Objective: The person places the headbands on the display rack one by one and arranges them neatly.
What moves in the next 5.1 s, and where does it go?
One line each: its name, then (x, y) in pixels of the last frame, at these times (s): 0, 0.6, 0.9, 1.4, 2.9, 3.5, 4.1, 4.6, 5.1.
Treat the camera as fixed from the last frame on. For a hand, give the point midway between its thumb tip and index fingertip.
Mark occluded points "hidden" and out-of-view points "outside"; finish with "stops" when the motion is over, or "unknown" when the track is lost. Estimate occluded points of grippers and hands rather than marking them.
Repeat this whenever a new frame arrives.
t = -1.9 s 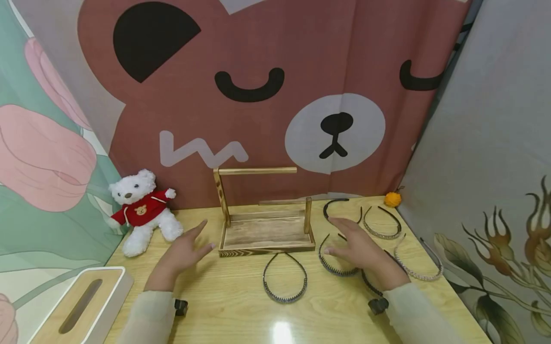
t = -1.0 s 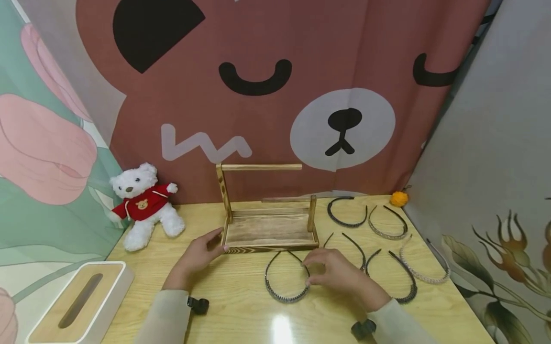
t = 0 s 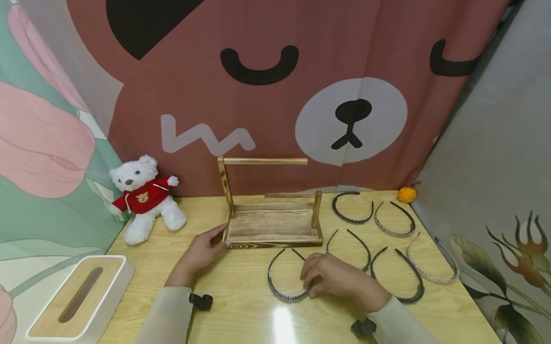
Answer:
blue rhinestone headband: (288, 298) (282, 266) (304, 207) (358, 170) (270, 155) (236, 160) (228, 161) (226, 168) (226, 168)
right hand: (308, 295) (305, 269) (332, 229) (364, 182) (271, 166) (235, 169) (230, 170) (272, 212) (350, 259)

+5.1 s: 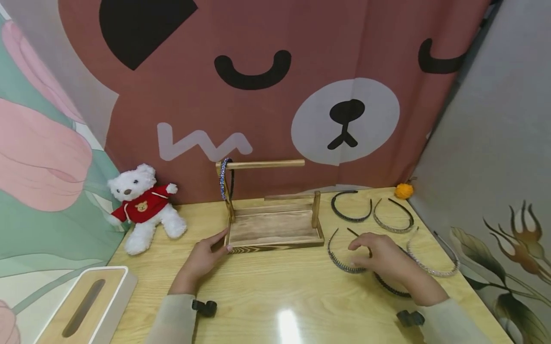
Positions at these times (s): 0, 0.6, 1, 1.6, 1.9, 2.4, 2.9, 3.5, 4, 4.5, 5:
blue rhinestone headband: (347, 269) (348, 269) (347, 269) (364, 206) (365, 195) (350, 171) (328, 158) (290, 163) (256, 167) (231, 170) (229, 170)
right hand: (351, 257) (361, 274) (360, 273) (367, 216) (368, 196) (355, 167) (335, 155) (294, 163) (259, 168) (235, 171) (234, 173)

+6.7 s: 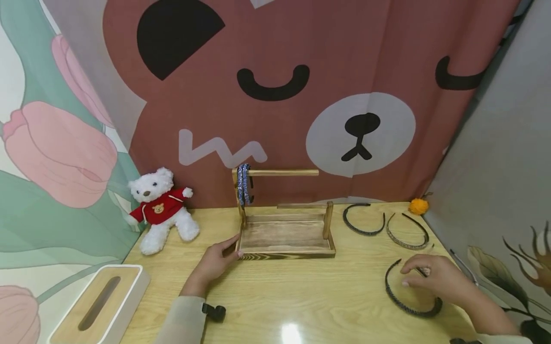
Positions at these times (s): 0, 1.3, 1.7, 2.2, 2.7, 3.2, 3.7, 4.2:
dark navy beaded headband: (417, 313) (410, 305) (389, 297) (373, 276) (392, 214) (381, 183) (362, 166) (319, 164)
right hand: (403, 279) (419, 314) (396, 307) (381, 284) (397, 219) (384, 183) (365, 165) (322, 166)

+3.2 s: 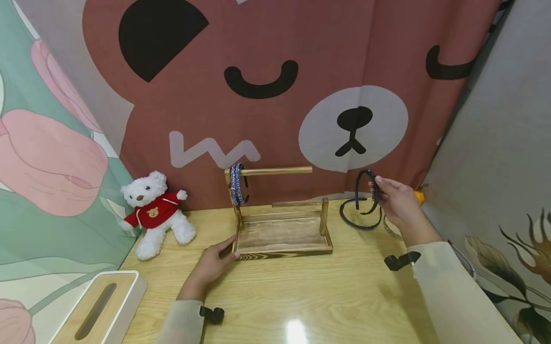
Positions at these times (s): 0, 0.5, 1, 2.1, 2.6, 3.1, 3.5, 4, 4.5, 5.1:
dark navy beaded headband: (373, 179) (354, 162) (311, 162) (248, 170) (245, 174) stops
dark beaded headband: (353, 225) (353, 225) (353, 225) (353, 225) (353, 225) (353, 225) (353, 224) (353, 223) (347, 223) (350, 191)
right hand: (378, 177) (358, 160) (315, 163) (249, 174) (254, 179) (326, 219) (364, 225) (364, 227) (358, 226) (361, 202)

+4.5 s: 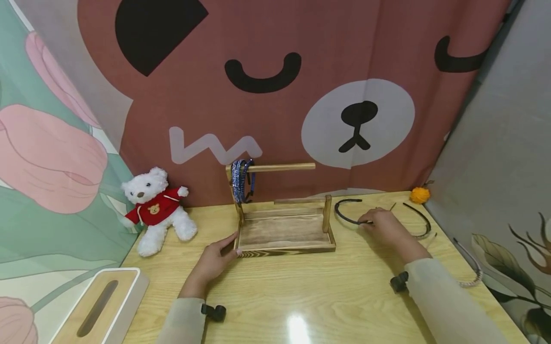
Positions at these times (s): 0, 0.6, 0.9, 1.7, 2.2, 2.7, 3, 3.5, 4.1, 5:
dark beaded headband: (350, 221) (354, 189) (357, 167) (320, 155) (286, 162) (263, 165) (257, 165) (254, 169) stops
gold rhinestone headband: (424, 235) (424, 235) (424, 235) (424, 235) (424, 235) (424, 235) (424, 235) (424, 235) (424, 235) (401, 232)
right hand: (362, 224) (365, 200) (366, 179) (325, 168) (288, 175) (265, 178) (260, 180) (256, 181) (295, 197) (408, 236)

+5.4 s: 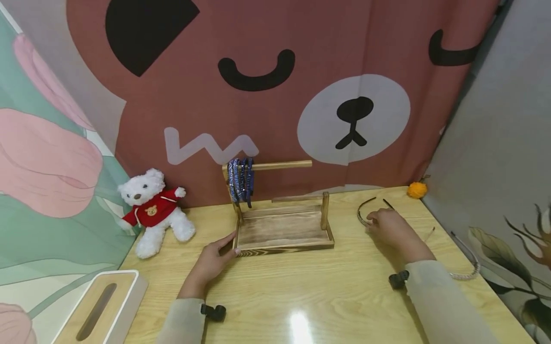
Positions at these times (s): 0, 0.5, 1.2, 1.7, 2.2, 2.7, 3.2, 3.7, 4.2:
gold rhinestone headband: (367, 224) (373, 228) (361, 182) (358, 155) (323, 153) (278, 160) (261, 165) (256, 167) (255, 170)
right hand: (371, 226) (386, 232) (364, 191) (359, 162) (325, 162) (280, 172) (262, 177) (256, 178) (295, 190)

